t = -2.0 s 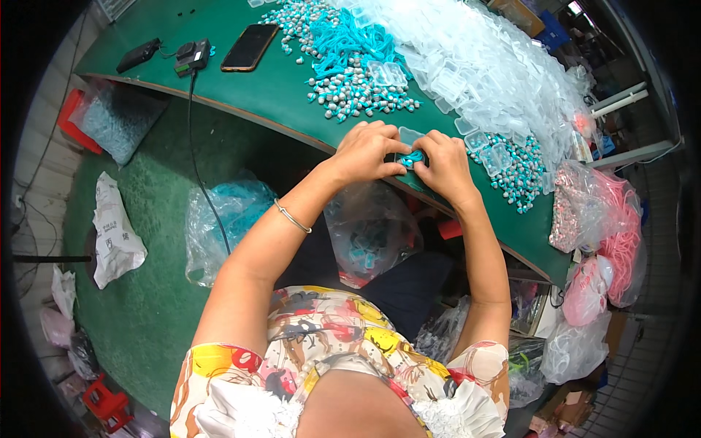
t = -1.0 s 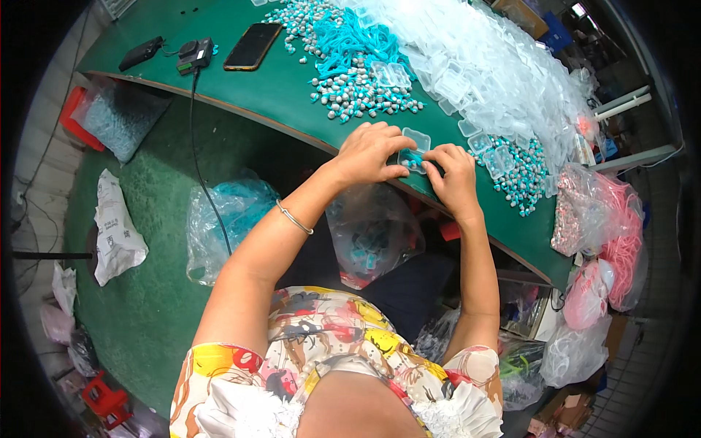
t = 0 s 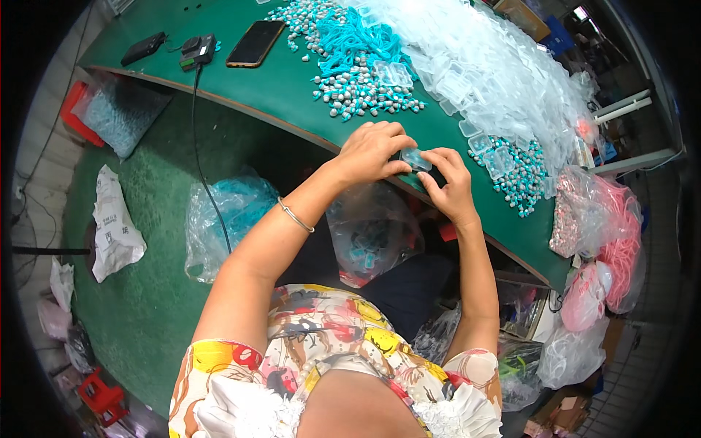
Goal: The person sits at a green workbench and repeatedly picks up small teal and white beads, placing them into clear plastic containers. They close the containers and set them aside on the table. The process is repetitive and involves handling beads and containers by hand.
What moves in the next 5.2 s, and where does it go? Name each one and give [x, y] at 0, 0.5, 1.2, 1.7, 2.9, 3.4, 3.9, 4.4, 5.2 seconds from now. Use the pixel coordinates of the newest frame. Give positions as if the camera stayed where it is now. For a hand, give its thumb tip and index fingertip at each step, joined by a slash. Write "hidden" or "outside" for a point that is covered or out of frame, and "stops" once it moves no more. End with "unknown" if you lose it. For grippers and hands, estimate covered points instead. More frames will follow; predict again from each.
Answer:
clear hinged plastic case: [416, 160] [418, 157] [419, 157] [418, 159] [401, 246] hidden hidden hidden hidden
clear hinged plastic case: hidden hidden hidden hidden hidden [423, 127] [404, 150] [412, 154] [411, 152]
coiled teal cord: [415, 160] [417, 157] [417, 157] [417, 159] [401, 246] hidden hidden hidden hidden
left hand: [408, 170]/[411, 148] [408, 171]/[411, 145] [409, 170]/[413, 145] [409, 165]/[413, 145] [399, 249]/[404, 237] [375, 111]/[373, 106] [381, 115]/[384, 111] [401, 143]/[403, 136] [403, 161]/[406, 155]
right hand: [423, 173]/[424, 153] [421, 169]/[427, 151] [420, 164]/[426, 149] [421, 169]/[425, 150] [456, 109]/[459, 104] [434, 147]/[439, 140] [454, 157]/[457, 149] [431, 156]/[430, 149] [462, 151]/[462, 148]

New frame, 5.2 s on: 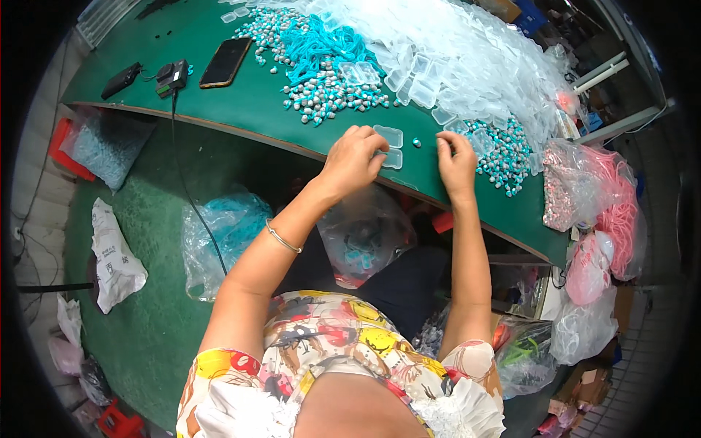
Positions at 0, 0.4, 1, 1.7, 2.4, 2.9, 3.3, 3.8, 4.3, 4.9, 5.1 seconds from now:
coiled teal cord: hidden hidden hidden hidden [332, 47] [345, 53] [390, 78] [392, 150] [388, 155] stops
left hand: [381, 157]/[383, 150] [380, 168]/[381, 145] [380, 170]/[383, 144] [382, 170]/[383, 146] [386, 175]/[388, 150] [386, 175]/[386, 150] [384, 171]/[383, 146] [381, 173]/[381, 147] [383, 172]/[381, 147] stops
right hand: [439, 139]/[439, 136] [448, 140]/[451, 137] [401, 162]/[400, 159] [410, 142]/[407, 137] [333, 59]/[327, 49] [343, 58]/[345, 50] [396, 82]/[394, 74] [404, 155]/[409, 149] [400, 158]/[402, 151] [405, 143]/[405, 131] [399, 152]/[402, 140]

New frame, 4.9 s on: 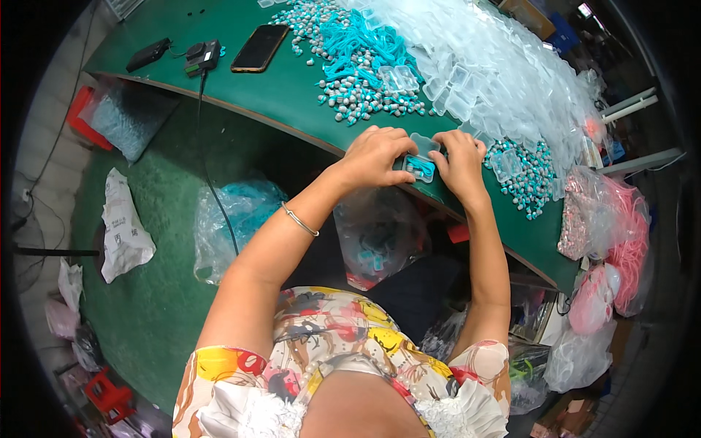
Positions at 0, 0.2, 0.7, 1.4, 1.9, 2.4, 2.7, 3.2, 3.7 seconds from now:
clear hinged plastic case: [475, 134] [475, 134] [475, 134] [465, 129] [460, 169] [450, 172] stops
left hand: [409, 180]/[413, 152] [414, 179]/[420, 147] [409, 163]/[403, 156] [417, 242]/[414, 234] [439, 150]/[441, 145] [421, 153]/[422, 147] [424, 157]/[424, 152] [442, 183]/[445, 176] [438, 192]/[444, 169]
right hand: [434, 152]/[436, 141] [428, 162]/[433, 149] [414, 169]/[418, 162] [462, 120]/[463, 116] [462, 192]/[464, 185] [482, 158]/[484, 151] [477, 159]/[481, 156] [458, 185]/[461, 183] [467, 176]/[466, 170]

